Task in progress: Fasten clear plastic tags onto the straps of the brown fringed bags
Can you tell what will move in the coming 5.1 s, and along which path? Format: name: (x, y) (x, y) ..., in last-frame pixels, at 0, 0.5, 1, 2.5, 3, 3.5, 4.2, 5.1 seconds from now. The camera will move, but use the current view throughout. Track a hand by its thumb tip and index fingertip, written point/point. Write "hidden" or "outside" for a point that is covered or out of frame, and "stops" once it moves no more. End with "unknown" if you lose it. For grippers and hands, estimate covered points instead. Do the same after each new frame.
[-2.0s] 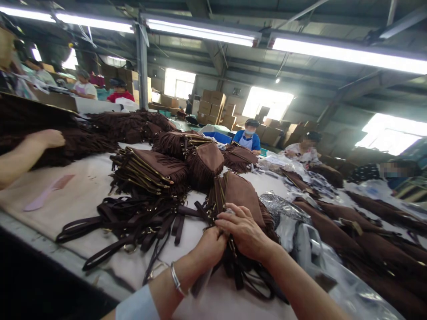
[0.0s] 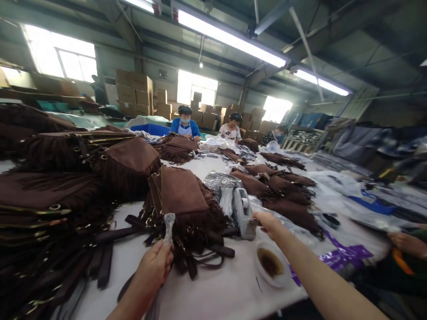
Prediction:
brown fringed bag with strap: (181, 191) (183, 191) (179, 197) (174, 198) (177, 199) (173, 200) (174, 201) (180, 201)
long clear plastic sleeve: (164, 253) (164, 248) (149, 247) (145, 254) (139, 309) (143, 303) (153, 290) (161, 299)
piece of clear tape: hidden (252, 216) (235, 244) (163, 247) (163, 256) (166, 258) hidden hidden
left hand: (174, 237)/(172, 250) (172, 238)/(170, 250) (162, 243)/(163, 256) (157, 251)/(162, 255) (161, 256)/(163, 258) (168, 259)/(173, 274) (162, 257)/(166, 268) (179, 252)/(183, 255)
right hand: (254, 207)/(254, 214) (254, 222)/(252, 226) (239, 243)/(242, 250) (166, 248)/(165, 250) (169, 251)/(165, 249) (169, 252)/(171, 267) (170, 257)/(173, 269) (171, 278)/(168, 282)

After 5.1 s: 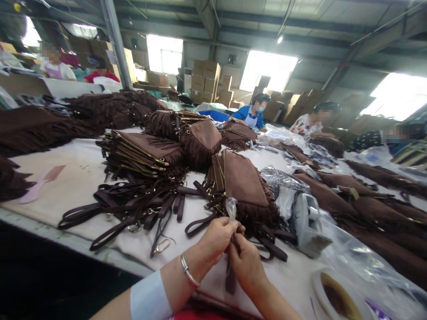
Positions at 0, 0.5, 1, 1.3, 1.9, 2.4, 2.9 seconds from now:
long clear plastic sleeve: (231, 249) (230, 242) (244, 239) (258, 253) (258, 253) (264, 233) (279, 274)
left hand: (238, 224)/(240, 228) (238, 220)/(236, 229) (237, 191)/(233, 200) (242, 194)/(237, 205) (246, 213)/(246, 222) (252, 232)/(252, 242) (246, 233)/(244, 242)
right hand: (229, 240)/(224, 241) (223, 255)/(222, 265) (256, 252)/(251, 248) (267, 218)/(258, 217) (265, 212)/(267, 219) (240, 244)/(240, 255) (260, 229)/(252, 242)

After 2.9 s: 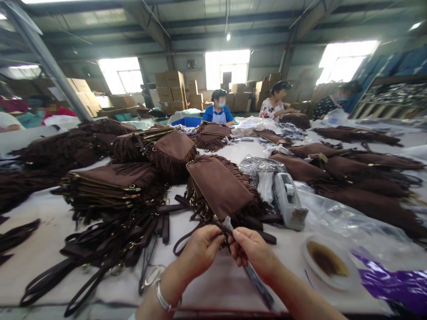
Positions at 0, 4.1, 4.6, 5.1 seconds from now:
left hand: (223, 236)/(224, 246) (231, 237)/(226, 243) (233, 237)/(227, 244) unknown

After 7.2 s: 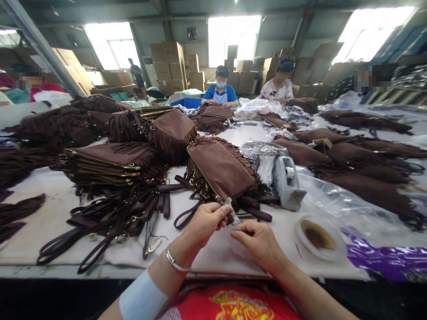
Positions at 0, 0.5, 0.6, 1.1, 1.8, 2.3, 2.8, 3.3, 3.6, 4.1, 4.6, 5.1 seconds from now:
small clear plastic wrap: (228, 229) (228, 229) (228, 229) (220, 226) (212, 213) (209, 209) (207, 200) (205, 203) (208, 203) (210, 203) stops
left hand: (231, 207)/(232, 215) (231, 208)/(232, 216) (231, 209)/(230, 218) (220, 210)/(222, 221) (208, 206)/(208, 211) (212, 200)/(210, 209) (210, 202)/(206, 210) (207, 203)/(206, 214) (207, 202)/(205, 213) (211, 202)/(209, 214) stops
right hand: (233, 232)/(233, 238) (233, 232)/(233, 238) (234, 232)/(233, 237) (224, 214)/(223, 228) (212, 216)/(218, 227) (210, 212)/(212, 221) (212, 203)/(212, 207) (210, 202)/(212, 206) (211, 206)/(211, 206) (298, 179)/(294, 177) (297, 182)/(296, 186) (301, 200)/(300, 203)

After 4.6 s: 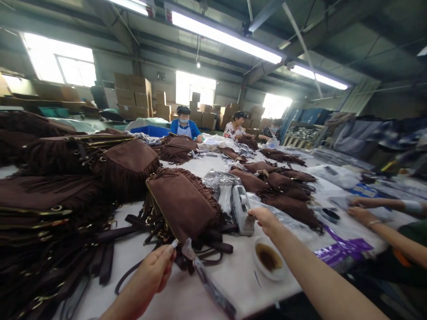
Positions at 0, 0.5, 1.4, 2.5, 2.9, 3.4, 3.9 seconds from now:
brown fringed bag with strap: (182, 204) (179, 205) (174, 205) (180, 208) (178, 209) (174, 213) (178, 214)
small clear plastic wrap: (174, 244) (173, 245) (168, 253) (173, 254) (172, 259) (165, 262) (169, 267)
piece of clear tape: (248, 212) (249, 219) (169, 251) (173, 255) hidden hidden hidden
left hand: (175, 244)/(172, 260) (175, 245)/(173, 263) (164, 263)/(168, 265) (169, 256)/(168, 271) (169, 261)/(172, 275) (168, 267)/(168, 284) (170, 270)/(167, 287)
right hand: (249, 210)/(250, 214) (255, 227)/(254, 229) (169, 249)/(177, 264) (177, 262)/(172, 275) (180, 261)/(177, 272) (171, 260)/(166, 265) (171, 270)/(160, 271)

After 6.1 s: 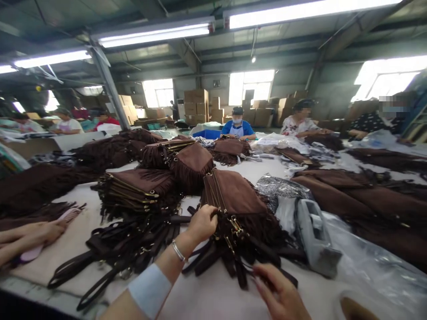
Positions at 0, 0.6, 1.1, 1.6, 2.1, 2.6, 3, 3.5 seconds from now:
long clear plastic sleeve: hidden hidden hidden hidden (286, 206) (288, 210) (263, 250) (252, 306)
left hand: (216, 216)/(219, 214) (224, 219)/(221, 224) (232, 233)/(234, 239) (240, 246)/(244, 254) (240, 246)/(239, 256) (240, 246)/(239, 255) (247, 251)/(250, 263) (251, 257)/(249, 261)

